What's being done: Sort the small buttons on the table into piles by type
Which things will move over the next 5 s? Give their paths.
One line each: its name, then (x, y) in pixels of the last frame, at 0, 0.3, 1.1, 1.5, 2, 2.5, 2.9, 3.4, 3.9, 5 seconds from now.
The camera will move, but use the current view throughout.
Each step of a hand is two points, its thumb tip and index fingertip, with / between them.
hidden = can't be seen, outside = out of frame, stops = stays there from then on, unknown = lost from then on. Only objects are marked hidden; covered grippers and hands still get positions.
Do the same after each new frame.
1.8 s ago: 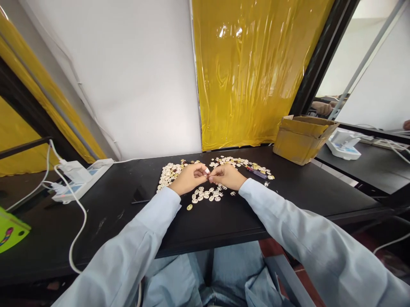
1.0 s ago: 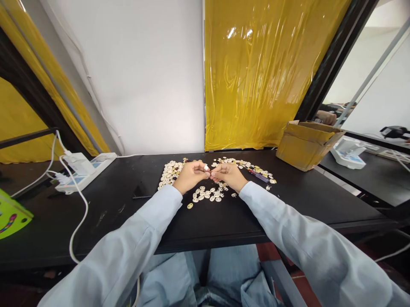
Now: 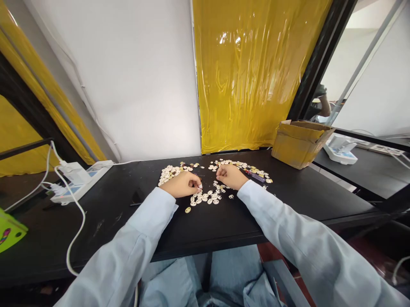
small cream button: (200, 190) (204, 183) (205, 177) (206, 180) (200, 178) hidden hidden hidden hidden hidden
small cream button: hidden hidden hidden hidden hidden (194, 195) (198, 186) (206, 180) (207, 180) hidden
left hand: (201, 192)/(202, 191) (205, 187)/(205, 185) (209, 179)/(206, 177) (210, 183)/(206, 179) (203, 181)/(201, 178) (196, 197)/(195, 192) (197, 195)/(198, 190) (208, 184)/(206, 179) (206, 185)/(206, 180) (202, 198)/(203, 192)
right hand: (219, 178)/(218, 178) (215, 175)/(211, 175) (208, 176)/(210, 175) (205, 181)/(208, 180) (212, 173)/(211, 174) (217, 182)/(213, 182) (220, 180)/(218, 181) (209, 180)/(209, 179) (207, 182)/(210, 181) (215, 182)/(214, 183)

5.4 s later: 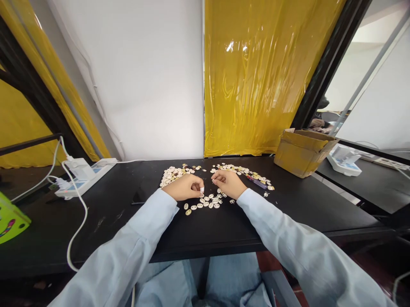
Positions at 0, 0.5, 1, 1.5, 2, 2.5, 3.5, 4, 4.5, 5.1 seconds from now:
small cream button: (202, 192) (204, 193) (207, 183) (207, 182) (208, 183) (201, 187) hidden hidden hidden hidden
small cream button: hidden hidden hidden hidden hidden (219, 192) (209, 183) (207, 184) (206, 180) (207, 181)
left hand: (203, 197)/(203, 195) (203, 195)/(204, 194) (208, 187)/(207, 185) (209, 185)/(208, 184) (209, 184)/(210, 184) (199, 183)/(200, 184) (209, 187)/(210, 186) (207, 187)/(207, 185) (206, 184)/(207, 182) (208, 185)/(210, 180)
right hand: (214, 182)/(213, 181) (213, 183)/(211, 181) (208, 183)/(210, 184) (208, 183)/(211, 184) (209, 184)/(212, 185) (217, 193)/(217, 188) (209, 185)/(212, 179) (223, 188)/(222, 184) (227, 194)/(225, 192) (223, 188)/(222, 185)

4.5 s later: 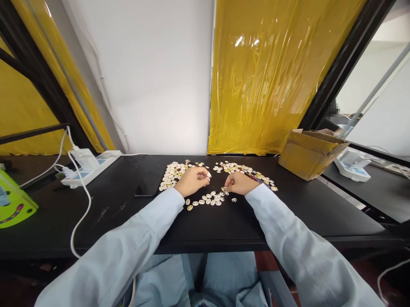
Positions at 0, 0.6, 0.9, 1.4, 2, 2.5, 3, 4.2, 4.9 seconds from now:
small cream button: hidden hidden hidden hidden hidden hidden (214, 195) (212, 182) (213, 181)
left hand: (209, 181)/(210, 179) (211, 182)/(213, 178) (209, 183)/(212, 178) (214, 182)/(213, 179) (215, 186)/(214, 180) (202, 179)/(206, 180) (215, 195)/(214, 193) (214, 185)/(213, 177) (215, 185)/(212, 177)
right hand: (229, 192)/(227, 190) (225, 186)/(224, 183) (224, 185)/(225, 184) (215, 180)/(216, 175) (212, 184)/(216, 182) (232, 193)/(232, 187) (227, 184)/(228, 182) (215, 180)/(214, 178) (214, 181)/(216, 179)

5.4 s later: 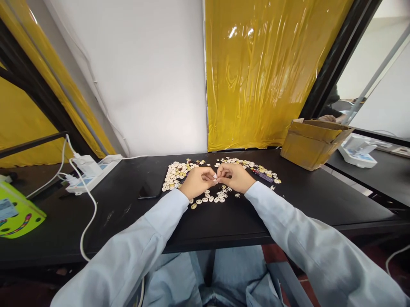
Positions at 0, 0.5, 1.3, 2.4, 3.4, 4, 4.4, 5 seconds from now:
small cream button: hidden hidden (216, 195) (215, 175) (214, 177) (214, 177) (210, 169) (210, 178)
left hand: (219, 183)/(216, 180) (217, 183)/(216, 179) (217, 196)/(215, 194) (214, 179)/(216, 179) (215, 182)/(215, 178) (215, 184)/(215, 182) (213, 175)/(210, 173) (207, 180)/(210, 180)

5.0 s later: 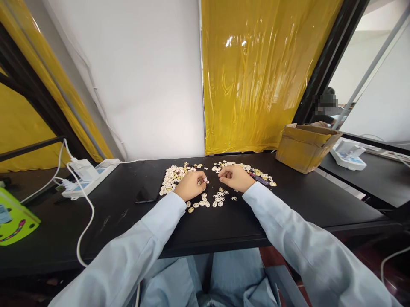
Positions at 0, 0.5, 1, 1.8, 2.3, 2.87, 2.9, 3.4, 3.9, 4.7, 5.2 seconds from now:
small cream button: (204, 195) (205, 194) (209, 182) (212, 177) stops
left hand: (205, 184)/(207, 184) (207, 196)/(204, 195) (212, 185)/(211, 183) (214, 177)/(213, 177) (215, 184)/(213, 182) (215, 184)/(213, 180) (215, 184)/(213, 180) (212, 183)/(212, 182) stops
right hand: (221, 180)/(219, 179) (223, 188)/(224, 188) (217, 181)/(214, 180) (216, 179)/(216, 175) (214, 182)/(216, 178) (214, 182)/(220, 176) (214, 182)/(220, 176) (212, 184)/(215, 182) (214, 182)/(219, 177) (211, 178)/(214, 176) (212, 182)/(213, 179)

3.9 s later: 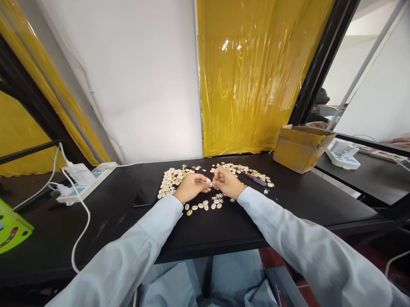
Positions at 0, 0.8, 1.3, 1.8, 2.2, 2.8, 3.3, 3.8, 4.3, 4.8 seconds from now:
small cream button: hidden hidden hidden hidden hidden (205, 199) (208, 181) (209, 182) (202, 184) hidden
left hand: (214, 185)/(211, 183) (211, 179)/(209, 178) (212, 182)/(210, 181) (208, 185)/(208, 184) (206, 191)/(205, 190) (206, 202)/(209, 200) (211, 183)/(209, 180) (212, 185)/(210, 182) (203, 184)/(202, 184) (197, 205)/(198, 200)
right hand: (213, 184)/(217, 179) (209, 180)/(213, 177) (210, 183)/(212, 181) (212, 184)/(214, 180) (215, 197)/(213, 195) (212, 186)/(212, 183) (212, 182)/(213, 182) (210, 183)/(212, 183) (215, 188)/(215, 184) (218, 195)/(218, 194)

